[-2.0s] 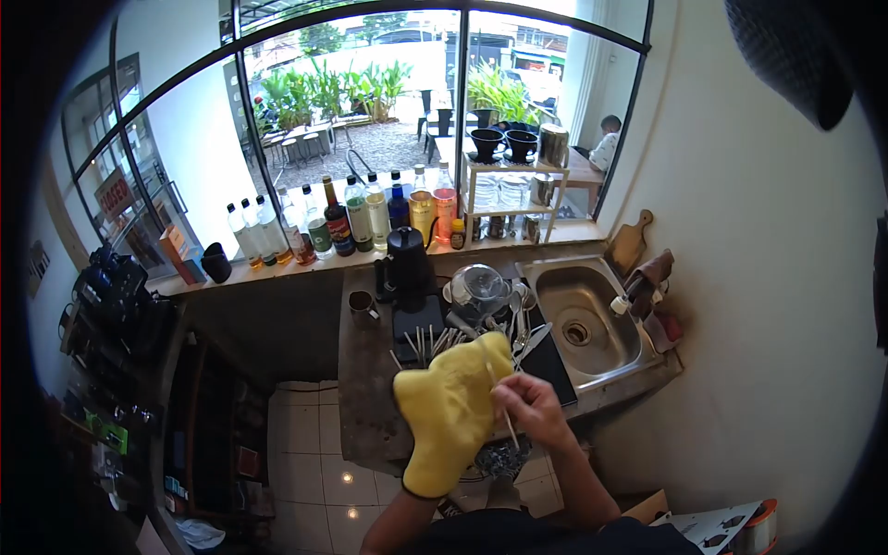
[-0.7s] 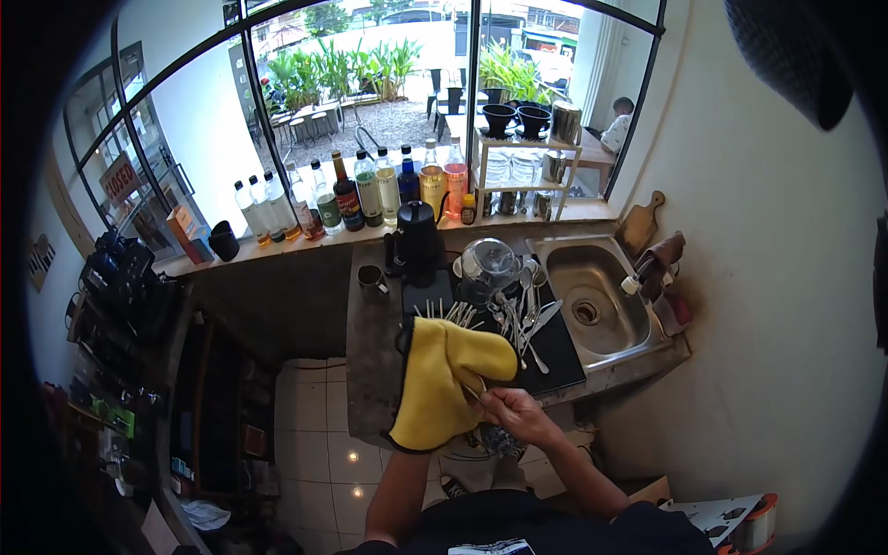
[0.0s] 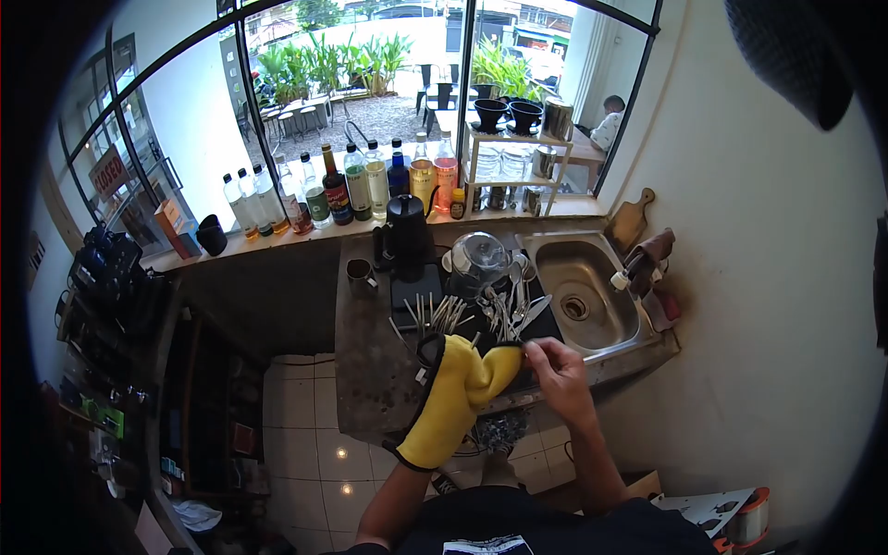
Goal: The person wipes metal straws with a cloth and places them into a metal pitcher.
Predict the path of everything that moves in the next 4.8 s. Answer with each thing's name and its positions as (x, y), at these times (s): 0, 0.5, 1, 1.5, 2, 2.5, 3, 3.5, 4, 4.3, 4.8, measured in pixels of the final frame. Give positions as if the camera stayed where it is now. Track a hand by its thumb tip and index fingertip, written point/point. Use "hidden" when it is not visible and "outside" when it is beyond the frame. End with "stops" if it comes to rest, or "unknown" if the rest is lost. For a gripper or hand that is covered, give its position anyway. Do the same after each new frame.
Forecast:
yellow cloth with black trim: (452, 395) (463, 432) (463, 437) (451, 400) (446, 400) (454, 406) (456, 411) (462, 429) (454, 415) (448, 441) (373, 443)
metal straw: (497, 347) (506, 352) (523, 351) (501, 391) (479, 427) (484, 399) (489, 369) (494, 339) (481, 350) (491, 347) (423, 327)
left hand: (466, 358)/(482, 359) (481, 388)/(497, 407) (492, 401)/(501, 405) (479, 375)/(482, 364) (454, 368)/(467, 359) (459, 367)/(479, 358) (462, 372)/(483, 367) (480, 385)/(496, 389) (468, 388)/(479, 374) (448, 402)/(467, 404) (408, 445)/(375, 415)
right hand: (518, 359)/(510, 357) (529, 308)/(520, 308) (555, 300)/(547, 296) (488, 365)/(481, 343) (480, 379)/(484, 373) (487, 363)/(487, 338) (486, 367)/(484, 356) (522, 301)/(515, 299) (475, 358)/(475, 356) (514, 288)/(511, 289) (431, 322)/(430, 314)

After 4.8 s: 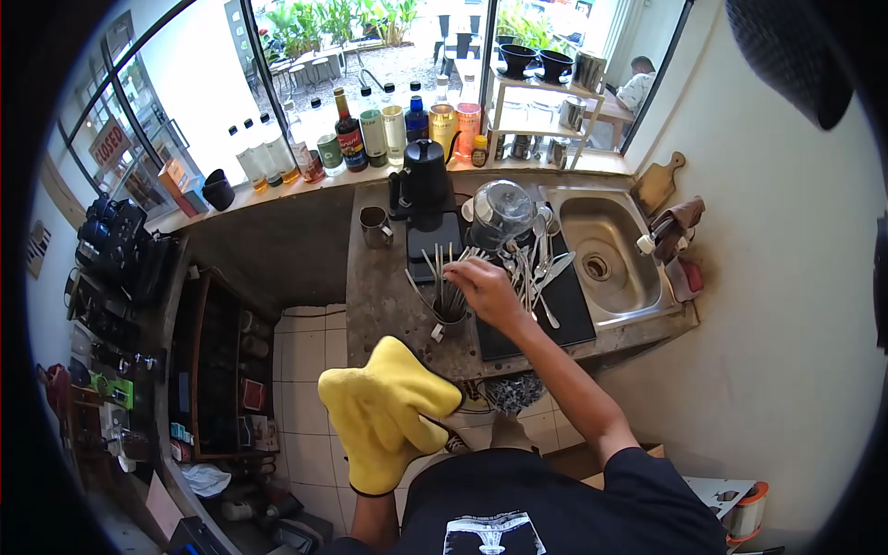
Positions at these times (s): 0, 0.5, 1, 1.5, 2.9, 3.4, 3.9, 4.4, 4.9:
yellow cloth with black trim: (384, 411) (385, 404) (409, 401) (442, 392) (512, 362) (521, 349) (536, 330) (541, 324) (548, 326)
metal straw: hidden hidden (544, 282) (563, 271) (541, 367) (551, 365) hidden hidden hidden
left hand: (423, 413)/(388, 380) (417, 404)/(397, 377) (431, 397)/(427, 377) (470, 390)/(469, 364) (532, 355)/(535, 348) (527, 326)/(543, 338) (558, 286)/(568, 294) (563, 281)/(569, 282) (561, 282)/(570, 279)
right hand: (452, 276)/(450, 267) (428, 285)/(423, 262) (541, 279)/(547, 282) (553, 282)/(555, 288) (534, 370)/(525, 376) (554, 350)/(538, 363) (596, 308)/(587, 297) (583, 283)/(580, 277) (583, 275)/(575, 271)

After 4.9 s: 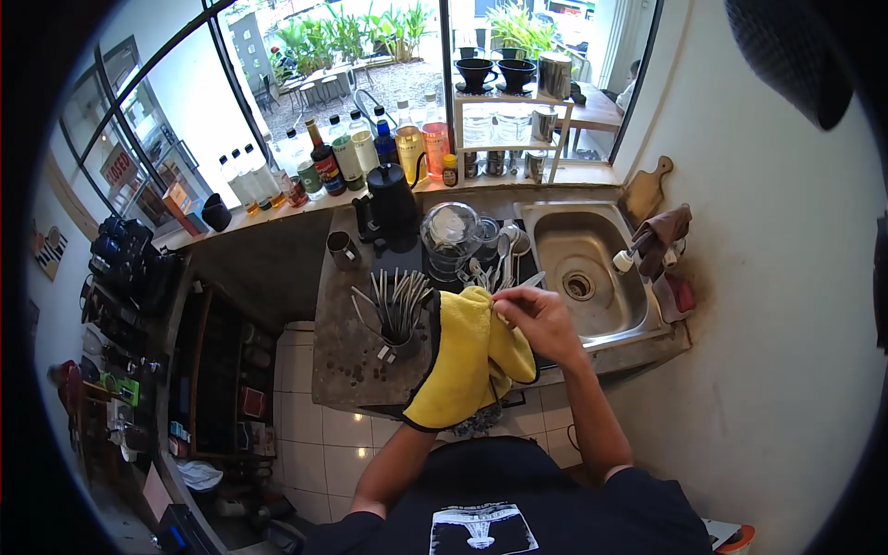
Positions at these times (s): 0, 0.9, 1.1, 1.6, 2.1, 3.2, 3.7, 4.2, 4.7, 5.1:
yellow cloth with black trim: (465, 357) (467, 359) (474, 366) (468, 361) (435, 383) (271, 422) (278, 404) (331, 404) (374, 399) (418, 391)
metal straw: hidden hidden (522, 285) (507, 281) (490, 277) (362, 307) hidden hidden hidden hidden
metal straw: hidden hidden hidden hidden hidden hidden hidden (487, 325) (486, 322) (519, 313)
left hand: (479, 311)/(495, 307) (482, 307)/(495, 312) (502, 313)/(513, 325) (490, 309)/(498, 306) (465, 331)/(478, 338) (296, 420)/(283, 393) (303, 407)/(287, 383) (351, 400)/(337, 373) (399, 394)/(389, 364) (452, 384)/(445, 350)
right hand: (499, 304)/(495, 299) (504, 303)/(506, 301) (544, 257)/(540, 262) (506, 298)/(505, 291) (495, 246)/(490, 251) (363, 303)/(362, 294) (428, 287)/(428, 278) (489, 301)/(499, 303) (485, 309)/(497, 308) (517, 304)/(524, 305)

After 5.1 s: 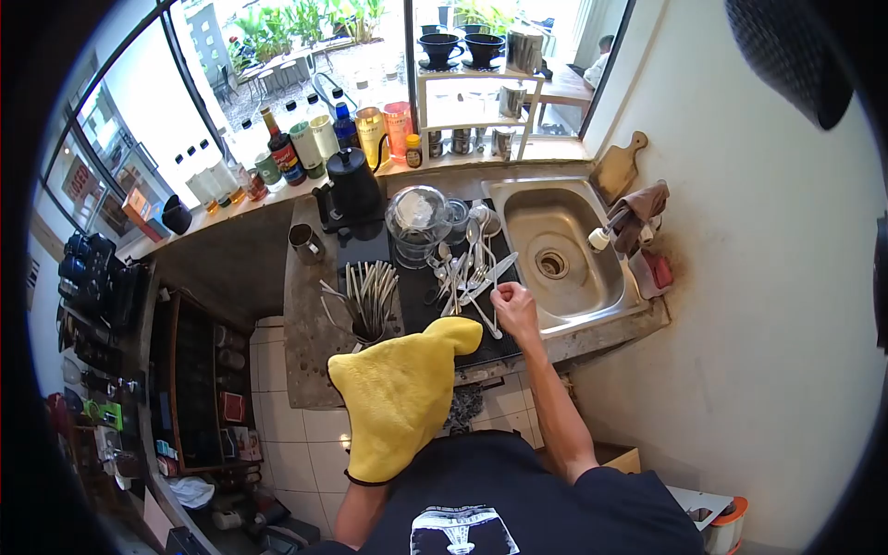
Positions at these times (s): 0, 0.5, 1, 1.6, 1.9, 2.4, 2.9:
yellow cloth with black trim: (397, 394) (449, 327) (433, 342) (409, 357) (421, 341) (397, 390) (383, 433)
metal straw: (494, 298) (466, 369) hidden hidden hidden (420, 341) hidden
left hand: (432, 383)/(421, 348) (470, 348)/(465, 322) (461, 342)/(460, 324) (392, 330)/(395, 313) (425, 321)/(418, 302) (406, 385)/(408, 371) (391, 411)/(406, 398)
right hand: (493, 290)/(499, 290) (465, 355)/(466, 354) (471, 310)/(470, 311) (416, 308)/(410, 296) (417, 308)/(408, 306) (412, 334)/(409, 333) (394, 396)/(395, 390)

